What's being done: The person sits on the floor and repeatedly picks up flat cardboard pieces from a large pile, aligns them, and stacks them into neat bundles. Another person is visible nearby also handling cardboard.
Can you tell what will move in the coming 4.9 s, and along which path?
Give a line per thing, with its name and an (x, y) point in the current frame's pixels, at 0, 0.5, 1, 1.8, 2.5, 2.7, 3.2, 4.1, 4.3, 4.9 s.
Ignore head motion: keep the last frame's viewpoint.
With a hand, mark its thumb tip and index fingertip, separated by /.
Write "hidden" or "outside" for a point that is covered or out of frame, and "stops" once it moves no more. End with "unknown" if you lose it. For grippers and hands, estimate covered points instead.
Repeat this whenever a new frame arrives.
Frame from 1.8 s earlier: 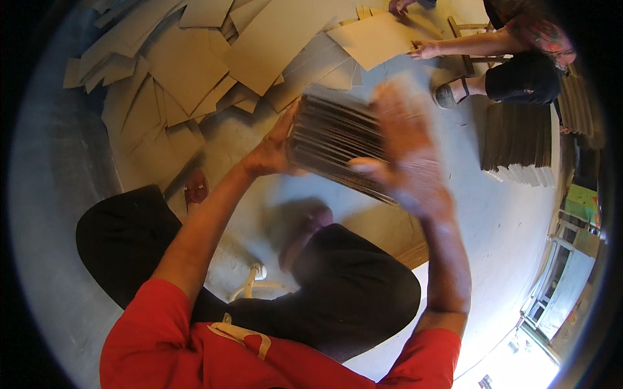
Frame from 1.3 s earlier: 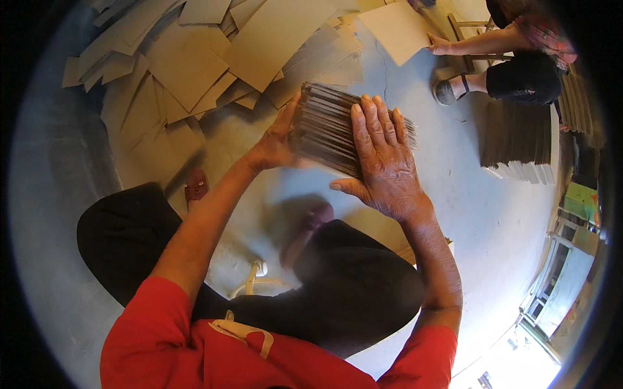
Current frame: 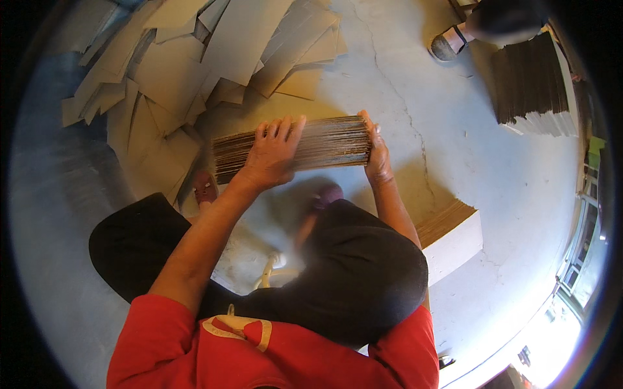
thick bundle of cardboard sheets: (292, 148) (290, 140) (300, 136) (304, 148) (321, 114) (309, 86) (305, 96) (284, 143) (292, 145) (277, 150)
left hand: (288, 168)/(298, 117) (260, 163)/(271, 115) (262, 167)/(275, 110) (275, 167)/(288, 123) (319, 212)/(314, 191) (294, 169)/(279, 122) (272, 157)/(268, 114) (292, 168)/(278, 108) (295, 167)/(286, 115) (300, 166)/(285, 113)
right hand: (377, 124)/(361, 113) (312, 153)/(292, 121) (324, 143)/(299, 113) (317, 163)/(294, 129) (350, 145)/(351, 76) (354, 147)/(391, 64) (345, 160)/(367, 95) (309, 188)/(306, 177) (344, 174)/(349, 167) (310, 138)/(320, 87)

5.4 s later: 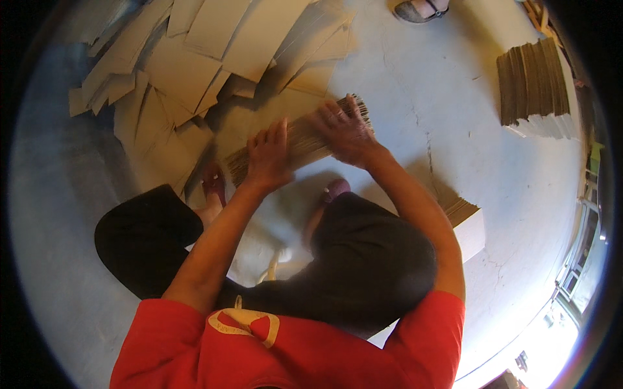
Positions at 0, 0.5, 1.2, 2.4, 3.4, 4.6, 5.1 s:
thick bundle of cardboard sheets: (298, 142) (291, 153) (319, 136) (478, 202) (452, 258) (456, 245) (456, 238)
left hand: (290, 170)/(284, 118) (280, 173)/(285, 123) (306, 172)/(299, 143) (250, 147)/(251, 135) (194, 172)/(199, 151) (197, 184)/(205, 158) (208, 192)/(210, 166)
right hand: (327, 144)/(312, 115) (329, 146)/(310, 118) (340, 148)/(311, 112) (483, 250)/(498, 218) (453, 285)/(447, 274) (458, 276)/(456, 267) (472, 261)/(491, 263)

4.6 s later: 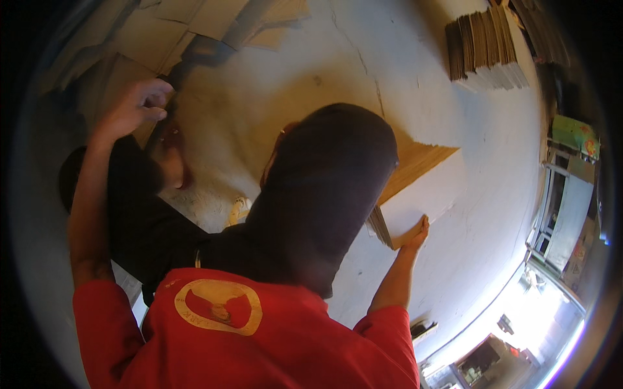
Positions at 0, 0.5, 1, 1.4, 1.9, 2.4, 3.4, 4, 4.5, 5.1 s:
bunch of long cardboard sheets: hidden hidden hidden (145, 37) (145, 37) (145, 37) (145, 37) (145, 37) (141, 35) (147, 72)
left hand: (163, 115)/(172, 91) (171, 127)/(175, 101) (170, 154)/(168, 133) (93, 189)/(77, 169) (115, 153)/(119, 153) (148, 160)/(155, 157) (103, 147)/(114, 134) (128, 118)/(142, 112) (122, 66)/(128, 73) (134, 111)/(135, 104)
right hand: (425, 221)/(421, 214) (437, 198)/(457, 200) (423, 181)/(438, 179) (417, 72)/(422, 55) (199, 58)/(208, 57) (190, 104)/(192, 107) (134, 68)/(134, 73) (172, 64)/(173, 65) (177, 50)/(178, 50) (189, 72)/(195, 77)

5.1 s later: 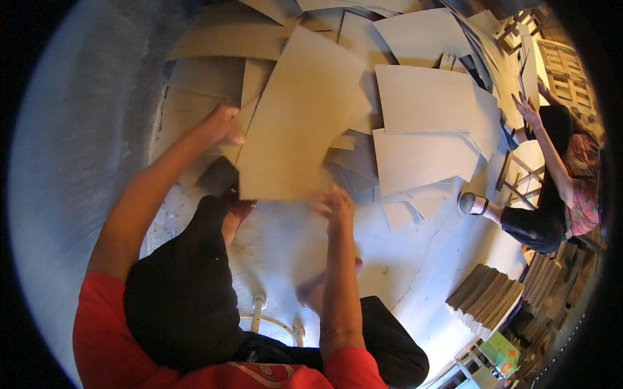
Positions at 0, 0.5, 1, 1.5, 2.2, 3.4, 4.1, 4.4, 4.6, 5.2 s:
bunch of long cardboard sheets: (297, 117) (289, 140) (309, 141) (406, 78) (352, 172) (322, 163) (252, 151) (259, 156) (243, 137) (266, 74)
brown cardboard sheet: hidden hidden hidden hidden hidden hidden (319, 183) (318, 197) (332, 216) hidden
pale cardboard sheet: (426, 99) (426, 99) (426, 99) (426, 99) (426, 99) (426, 99) (426, 99) (426, 99) (426, 99) (404, 108)
left hand: (245, 138)/(249, 124) (257, 147)/(259, 143) (273, 158)/(272, 135) (398, 57)/(397, 43) (349, 145)/(376, 117) (279, 197)/(290, 177) (233, 169)/(237, 154) (239, 174)/(243, 157) (216, 170)/(220, 155) (231, 93)/(232, 74)
right hand: (333, 184)/(329, 186) (321, 160)/(318, 152) (333, 171)/(342, 155) (421, 179)/(420, 176) (328, 213)/(329, 211) (329, 206)/(331, 199) (315, 170)/(325, 167) (327, 187)/(330, 187) (367, 229)/(369, 230) (404, 130)/(406, 129)

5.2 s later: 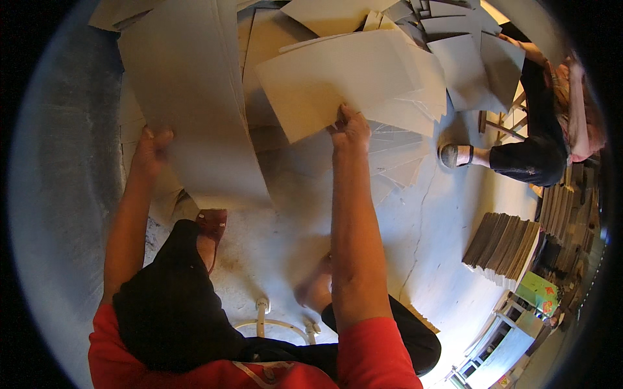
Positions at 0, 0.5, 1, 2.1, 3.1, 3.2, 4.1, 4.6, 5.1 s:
bunch of long cardboard sheets: (195, 102) (216, 113) (202, 125) (209, 118) (213, 122) (217, 123) (211, 136) (198, 145) (217, 143)
pale cardboard sheet: (333, 83) (273, 131) hidden hidden hidden hidden hidden hidden hidden
small bunch of cardboard sheets: hidden (398, 79) (398, 79) (394, 105) (380, 119) (373, 121) hidden hidden hidden
brown cardboard sheet: (292, 73) (292, 73) (292, 73) (292, 73) (292, 73) (292, 73) (283, 72) (308, 93) (218, 153)
left hand: (166, 133)/(163, 115) (187, 134)/(187, 120) (175, 138)/(168, 114) (179, 137)/(178, 119) (179, 140)/(179, 123) (183, 141)/(183, 123) (181, 161)/(180, 151) (173, 158)/(169, 147) (204, 163)/(196, 148)
right hand: (344, 105)/(348, 102) (285, 160)/(296, 132) (407, 146)/(386, 140) (408, 131)/(409, 123) (407, 153)/(407, 140) (398, 164)/(399, 148) (308, 105)/(326, 94) (342, 134)/(341, 128) (230, 214)/(230, 196)

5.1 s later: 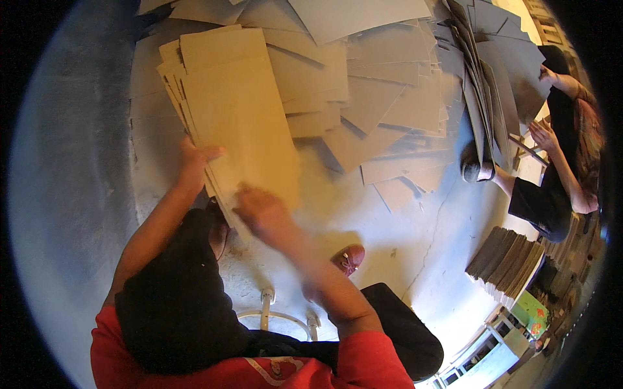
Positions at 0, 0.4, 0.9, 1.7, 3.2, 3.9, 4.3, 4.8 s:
bunch of long cardboard sheets: (237, 126) (237, 132) (233, 133) (233, 132) (242, 137) (241, 123) (321, 50) (343, 113)
fanned bunch of cardboard sheets: (404, 170) (404, 170) (404, 170) (411, 158) (373, 186) (397, 200) (444, 286) outside
left hand: (220, 147)/(212, 130) (216, 151)/(212, 136) (210, 153)/(207, 139) (210, 152)/(207, 137) (216, 156)/(214, 140) (204, 147)/(207, 132) (175, 47)/outside (236, 72)/(241, 10)
right hand: (245, 205)/(247, 186) (397, 145)/(394, 145) (411, 187)/(407, 191) (436, 162)/(430, 150) (370, 208)/(370, 200) (394, 214)/(393, 210) (417, 263)/(423, 258) (466, 310)/(483, 297)

